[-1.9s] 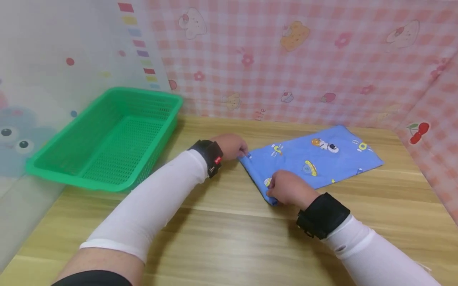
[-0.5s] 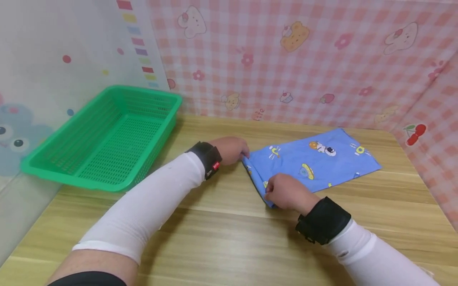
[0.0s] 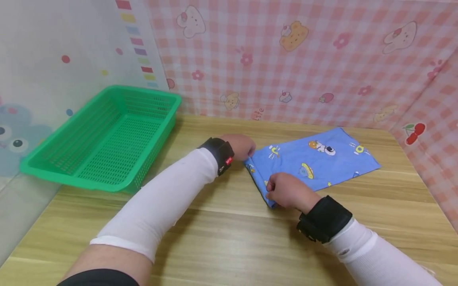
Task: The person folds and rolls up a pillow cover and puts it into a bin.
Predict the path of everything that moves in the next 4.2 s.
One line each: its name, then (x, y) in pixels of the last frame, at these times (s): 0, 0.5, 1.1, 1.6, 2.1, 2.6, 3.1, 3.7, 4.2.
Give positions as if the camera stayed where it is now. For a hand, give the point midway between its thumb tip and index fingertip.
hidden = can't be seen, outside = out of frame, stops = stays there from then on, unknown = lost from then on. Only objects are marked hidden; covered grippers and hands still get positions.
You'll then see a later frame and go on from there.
right hand: (265, 193) (266, 191) (262, 197) (264, 191) (271, 193) (270, 195) (271, 196) (277, 197) (278, 194)

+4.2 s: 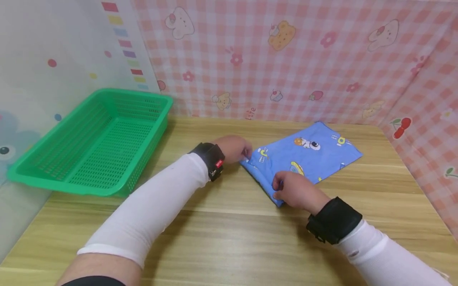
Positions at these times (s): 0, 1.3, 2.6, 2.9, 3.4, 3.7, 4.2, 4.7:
right hand: (271, 192) (274, 195) (277, 195) (279, 194) (281, 193) stops

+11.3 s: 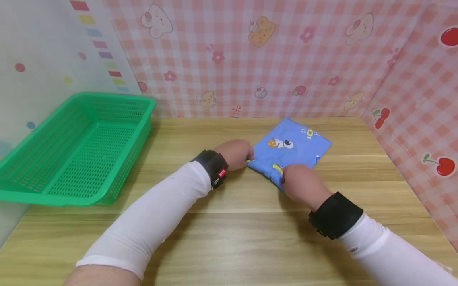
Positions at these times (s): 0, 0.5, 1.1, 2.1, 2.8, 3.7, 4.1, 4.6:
left hand: (247, 162) (248, 161) (251, 159) (250, 161) (249, 159) (254, 153) (253, 155) (252, 159)
right hand: (281, 184) (282, 183) (283, 184) (287, 181) (285, 180) (289, 177) stops

